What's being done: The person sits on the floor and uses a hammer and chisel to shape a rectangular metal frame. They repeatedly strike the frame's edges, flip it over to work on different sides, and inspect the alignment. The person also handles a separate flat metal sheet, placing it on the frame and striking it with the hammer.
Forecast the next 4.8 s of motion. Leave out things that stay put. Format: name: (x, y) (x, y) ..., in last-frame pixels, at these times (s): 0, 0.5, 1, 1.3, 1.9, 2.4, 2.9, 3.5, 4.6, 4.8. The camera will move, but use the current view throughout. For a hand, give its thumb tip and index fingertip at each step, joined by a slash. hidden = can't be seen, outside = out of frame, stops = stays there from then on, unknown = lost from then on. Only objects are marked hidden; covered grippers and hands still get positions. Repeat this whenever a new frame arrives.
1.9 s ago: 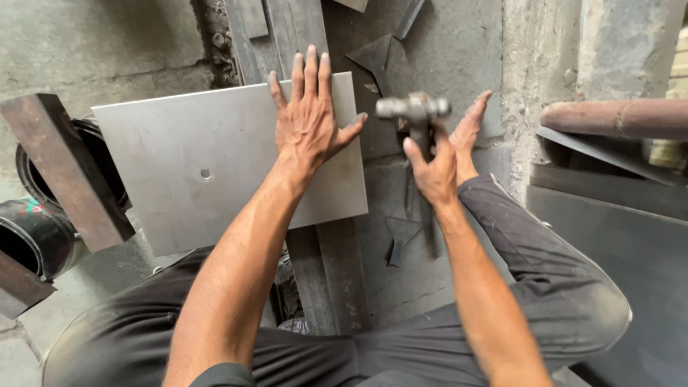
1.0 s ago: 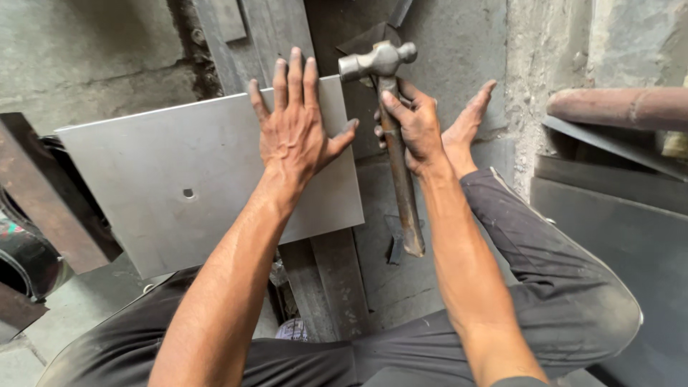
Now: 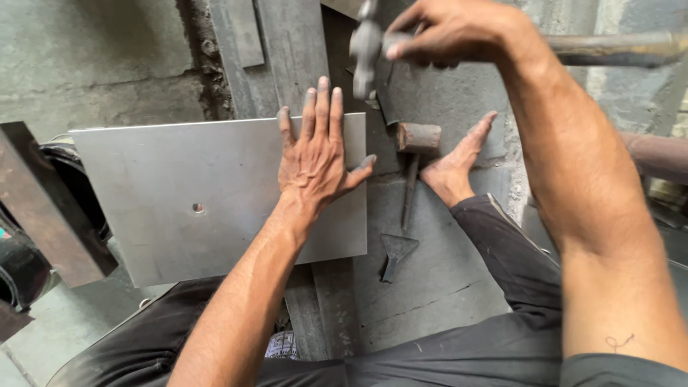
rectangular metal tray panel: (226, 199) (224, 196) (222, 172) (217, 160) (210, 168) (210, 176) (241, 221) (262, 250) (186, 229) (192, 218)
ball-peen hammer: (473, 47) (461, 60) (436, 186) (424, 220) (452, 252) (445, 251) (390, 210) stops
left hand: (371, 163)/(331, 89) (372, 154)/(331, 82) (370, 109)/(338, 48) (361, 114)/(331, 62) (354, 113)/(321, 88) (359, 110)/(323, 84) (372, 139)/(346, 97) (129, 296)/(127, 243) (295, 160)/(275, 141) (286, 160)/(271, 139)
right hand: (388, 58)/(391, 48) (404, 70)/(410, 37) (417, 198)/(429, 188) (409, 253)/(423, 230) (408, 276)/(385, 265) (458, 244)/(445, 216) (400, 188)/(398, 175) (384, 185)/(386, 162) (381, 247)/(383, 241) (405, 256)/(425, 260)

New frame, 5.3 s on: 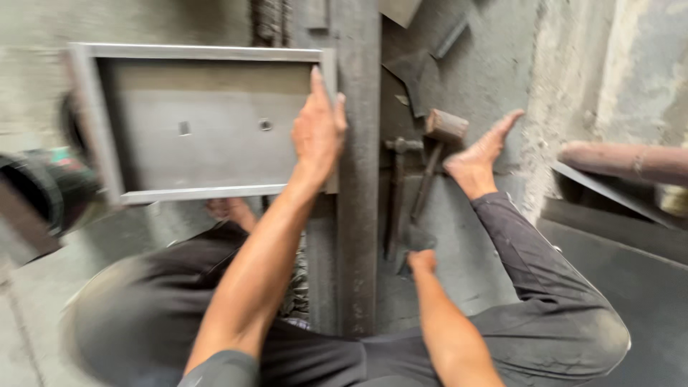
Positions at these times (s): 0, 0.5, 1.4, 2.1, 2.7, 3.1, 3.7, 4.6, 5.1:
rectangular metal tray panel: (210, 124) (222, 137) stops
ball-peen hammer: (397, 188) (397, 188) (456, 193) (391, 219) (372, 106) (364, 111) (375, 225) (253, 228) (196, 212)
wide-blade chisel: (416, 245) (424, 190) (312, 145) (305, 114) (300, 117) (306, 116) (325, 143) (341, 120) (333, 100)
left hand: (336, 97)/(311, 63) (393, 196)/(401, 192) (316, 159)/(316, 162) (304, 123)/(298, 124) (305, 124)/(296, 123) (309, 124)/(300, 123) (330, 157)/(325, 158) (350, 144)/(340, 143) (343, 121)/(339, 128)
right hand: (406, 239)/(413, 247) (467, 167)/(453, 172) (448, 230)/(450, 191) (390, 243)/(393, 200) (364, 118)/(367, 58) (356, 130)/(366, 73) (411, 263)/(376, 211) (373, 329)/(331, 259) (341, 285)/(260, 228)

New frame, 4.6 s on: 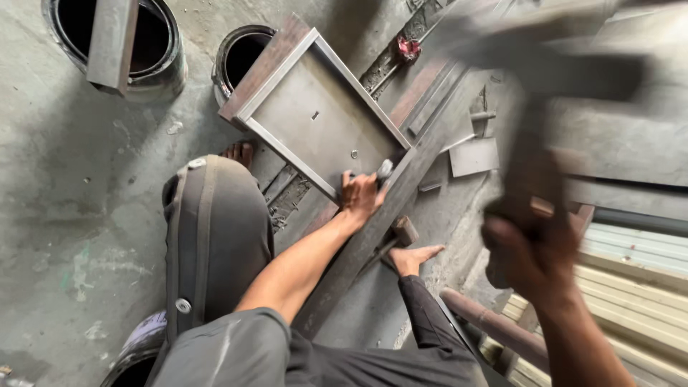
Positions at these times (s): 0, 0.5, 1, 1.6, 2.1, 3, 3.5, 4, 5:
ball-peen hammer: (529, 151) (547, 131) (540, 125) (436, 179) (432, 172) (418, 171) (483, 126) (464, 148) (439, 165)
wide-blade chisel: (383, 174) (388, 160) (389, 158) (390, 161) (383, 161) (368, 172) (378, 162) (384, 152) (402, 152)
left hand: (387, 189)/(380, 184) (394, 174)/(385, 176) (395, 169)/(386, 168) (398, 169)/(389, 164) (388, 177)/(378, 172) (375, 184)/(374, 165) (382, 175)/(373, 175) (389, 162)/(379, 160) (399, 170)/(388, 165)
right hand: (495, 235)/(527, 183) (511, 200)/(564, 147) (492, 175)/(542, 114) (427, 181)/(432, 127) (441, 205)/(449, 145) (430, 226)/(447, 163) (451, 199)/(495, 129) (450, 179)/(467, 118) (437, 174)/(430, 121)

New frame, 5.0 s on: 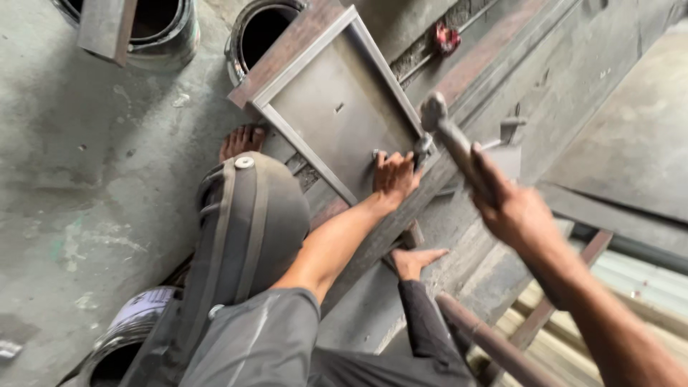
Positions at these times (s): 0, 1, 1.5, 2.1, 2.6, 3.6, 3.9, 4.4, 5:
rectangular metal tray panel: (344, 111) (344, 111) (344, 111) (344, 111) (344, 111) (344, 111) (344, 111) (344, 111) (396, 114)
ball-peen hammer: (473, 172) (537, 133) (483, 152) (449, 172) (514, 139) (450, 183) (463, 158) (427, 221) (324, 251)
wide-blade chisel: (421, 151) (380, 165) (380, 171) (389, 147) (395, 149) (391, 159) (364, 172) (365, 163) (368, 236)
left hand: (416, 168)/(405, 162) (384, 181)/(383, 172) (385, 185)/(385, 174) (393, 170)/(383, 163) (399, 159)/(387, 157) (393, 172)/(383, 164) (371, 183)/(366, 177) (369, 181)/(359, 177) (322, 168)/(336, 148)
right hand: (469, 182)/(473, 124) (500, 192)/(507, 159) (473, 216)/(509, 157) (443, 196)/(450, 138) (506, 177)/(517, 152) (438, 206)/(456, 146) (467, 227)/(499, 169) (401, 252)/(432, 241) (393, 240)/(375, 242)

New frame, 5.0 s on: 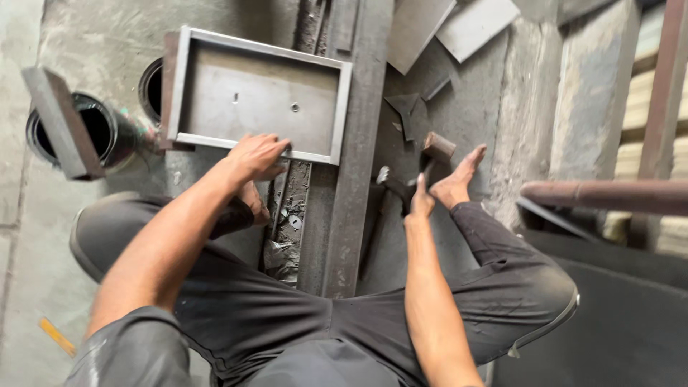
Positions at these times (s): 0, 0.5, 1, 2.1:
rectangular metal tray panel: (261, 97) (312, 82) (337, 80) (344, 55)
ball-peen hammer: (376, 220) (376, 220) (376, 220) (423, 97)
wide-blade chisel: (398, 187) (381, 204) (362, 223) (362, 223)
left hand: (288, 171)/(289, 146) (331, 45)/(323, 48) (387, 111)/(382, 68) (390, 116)/(375, 76)
right hand: (419, 175)/(410, 187) (394, 144)/(375, 144) (376, 154)/(370, 167) (408, 90)/(418, 73)

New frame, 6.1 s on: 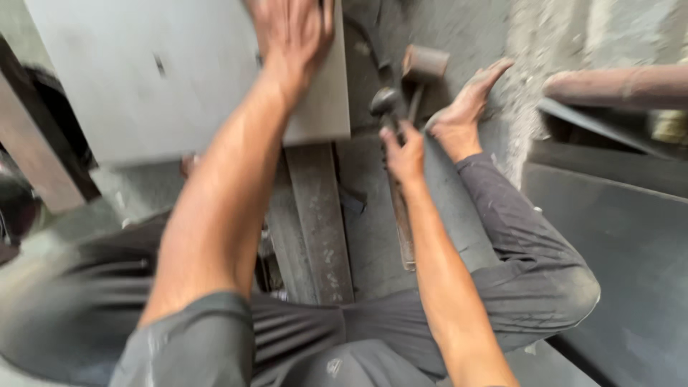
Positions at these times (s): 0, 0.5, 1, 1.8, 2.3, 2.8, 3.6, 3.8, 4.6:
rectangular metal tray panel: hidden (247, 104) (320, 84) outside outside outside (185, 281) (195, 270) outside
ball-peen hammer: (396, 161) (467, 307) stops
right hand: (383, 134)/(387, 125) (371, 121)/(365, 116) (533, 152)/(491, 128) outside/(637, 331) (630, 275)/(544, 273) (668, 251)/(520, 225) (464, 203)/(395, 207) (459, 206)/(387, 209) outside

